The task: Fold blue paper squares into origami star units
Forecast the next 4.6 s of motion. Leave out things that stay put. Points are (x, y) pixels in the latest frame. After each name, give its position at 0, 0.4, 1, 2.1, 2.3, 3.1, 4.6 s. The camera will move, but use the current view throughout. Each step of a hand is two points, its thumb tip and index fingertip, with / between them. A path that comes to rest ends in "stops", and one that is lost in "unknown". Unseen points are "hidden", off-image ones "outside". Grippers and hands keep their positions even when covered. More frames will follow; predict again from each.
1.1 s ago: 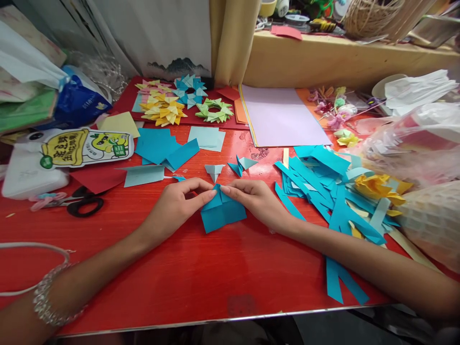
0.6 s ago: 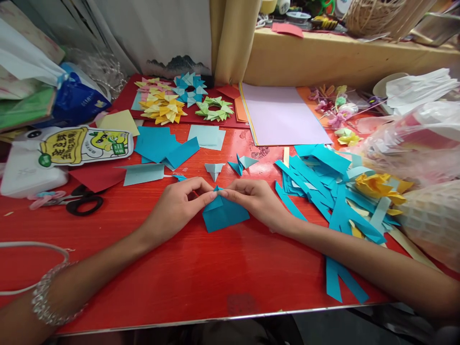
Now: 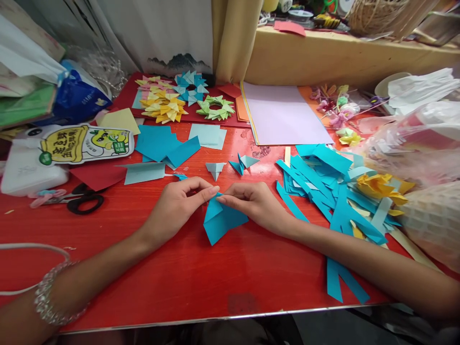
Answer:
blue origami paper square: (223, 218) (226, 209) (224, 208) (221, 205) (234, 189) (225, 204) (226, 210)
left hand: (221, 188)/(217, 200) (223, 193)/(215, 204) (221, 195)/(213, 202) (216, 183)/(210, 192) (219, 190)/(211, 195) (217, 190)/(211, 200) (221, 199)/(214, 203)
right hand: (219, 200)/(227, 210) (224, 188)/(236, 203) (222, 191)/(234, 204) (221, 197)/(223, 201) (233, 177)/(230, 176) (231, 184)/(219, 186) (221, 195)/(225, 204)

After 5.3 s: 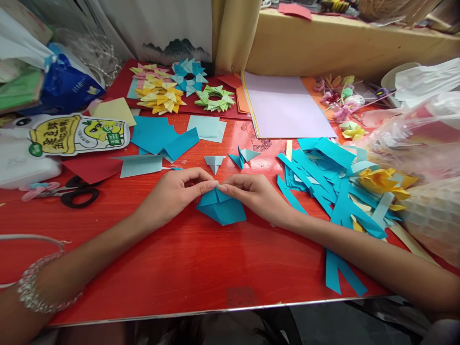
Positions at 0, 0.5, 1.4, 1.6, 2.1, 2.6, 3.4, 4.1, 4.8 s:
blue origami paper square: (222, 205) (225, 204) (218, 177) (224, 163) (226, 175) (225, 183) (223, 189) (224, 188) (224, 194)
left hand: (218, 183)/(213, 192) (220, 189)/(212, 196) (202, 165)/(200, 172) (208, 169)/(206, 174) (221, 188)/(211, 194) (218, 182)/(212, 188) (210, 176)/(215, 172) (217, 178)/(217, 173) (219, 188)/(219, 169)
right hand: (221, 187)/(223, 199) (222, 185)/(228, 198) (237, 164)/(231, 181) (227, 177)/(224, 179) (222, 185)/(223, 191) (225, 179)/(245, 191) (232, 174)/(224, 172) (230, 175)/(227, 171) (227, 178)/(217, 183)

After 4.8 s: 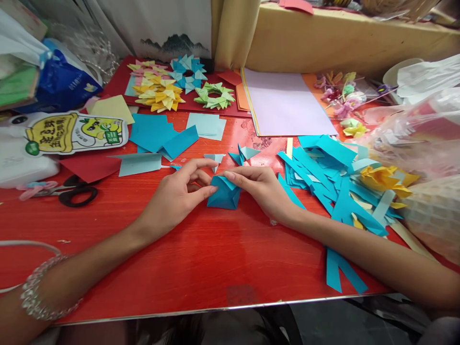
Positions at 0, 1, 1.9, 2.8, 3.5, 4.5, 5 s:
blue origami paper square: (224, 193) (218, 191) (223, 179) (219, 186) (218, 183) (219, 174) (219, 176)
left hand: (218, 186)/(219, 167) (211, 173)/(208, 180) (217, 179)/(214, 173) (219, 185)/(219, 171) (219, 183)/(217, 181) (208, 178)/(218, 174) (213, 178)/(217, 177)
right hand: (227, 177)/(217, 182) (226, 175)/(221, 186) (227, 178)/(221, 171) (221, 187)/(227, 186) (222, 185)/(223, 194) (232, 172)/(226, 172) (225, 178)/(227, 177)

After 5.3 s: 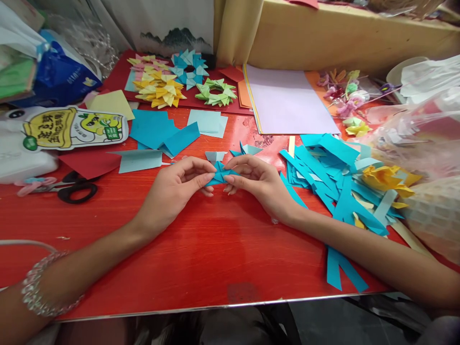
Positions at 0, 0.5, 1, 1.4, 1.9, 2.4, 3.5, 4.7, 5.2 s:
blue origami paper square: (219, 174) (219, 175) (221, 178) (220, 180) (220, 180) (220, 180) (217, 184) (222, 184) (212, 176)
left hand: (219, 174)/(218, 172) (222, 176)/(222, 180) (222, 177)/(222, 185) (221, 176)/(220, 182) (222, 178)/(219, 186) (224, 181)/(219, 189) (222, 176)/(218, 184) (223, 194)/(237, 174) (219, 175)/(220, 171)
right hand: (227, 179)/(227, 171) (226, 181)/(227, 176) (227, 176)/(220, 184) (226, 179)/(222, 181) (226, 178)/(221, 178) (225, 178)/(225, 185) (221, 189)/(220, 196) (225, 190)/(218, 199) (225, 181)/(215, 171)

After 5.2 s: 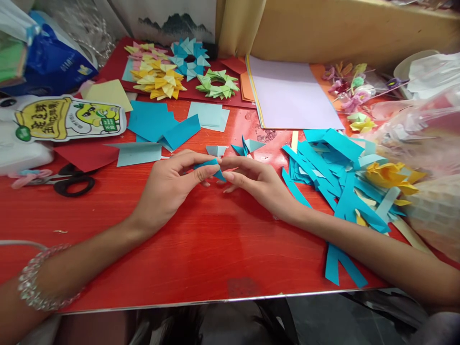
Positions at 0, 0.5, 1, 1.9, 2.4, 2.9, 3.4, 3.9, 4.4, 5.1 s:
blue origami paper square: (213, 170) (218, 168) (220, 164) (219, 165) (219, 166) (220, 165) (219, 180) (211, 187) (213, 182) (218, 172)
left hand: (220, 168)/(222, 165) (222, 169)/(222, 156) (212, 175)/(227, 151) (220, 171)/(215, 179) (211, 162)/(213, 179) (209, 163)/(207, 177) (219, 174)/(215, 181) (219, 171)/(212, 187) (220, 170)/(215, 178) (220, 176)/(217, 187)
right hand: (226, 175)/(216, 165) (225, 175)/(217, 178) (228, 174)/(217, 158) (228, 174)/(218, 164) (228, 174)/(220, 168) (225, 175)/(224, 185) (223, 185)/(219, 193) (222, 190)/(221, 199) (221, 187)/(221, 195) (224, 181)/(226, 191)

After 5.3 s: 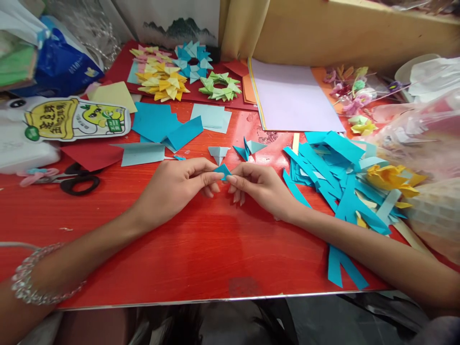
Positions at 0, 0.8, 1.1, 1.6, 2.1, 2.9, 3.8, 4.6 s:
blue origami paper square: (223, 172) (238, 156) (240, 154) (242, 150) stops
blue origami paper square: (185, 133) (191, 119) (240, 166) (228, 181) (236, 186) (238, 191) (231, 191) (232, 184)
left hand: (222, 174)/(220, 186) (187, 145)/(187, 138) (227, 197)/(229, 190) (214, 170)/(214, 160) (215, 188)/(230, 184) (224, 188)/(226, 186) (225, 171)/(220, 185) (224, 170)/(220, 178)
right hand: (227, 179)/(231, 189) (252, 150)/(243, 168) (233, 170)/(232, 179) (237, 165)/(229, 170) (238, 163)/(230, 172) (234, 170)/(230, 177) (226, 191)/(216, 164) (229, 179)/(223, 170)

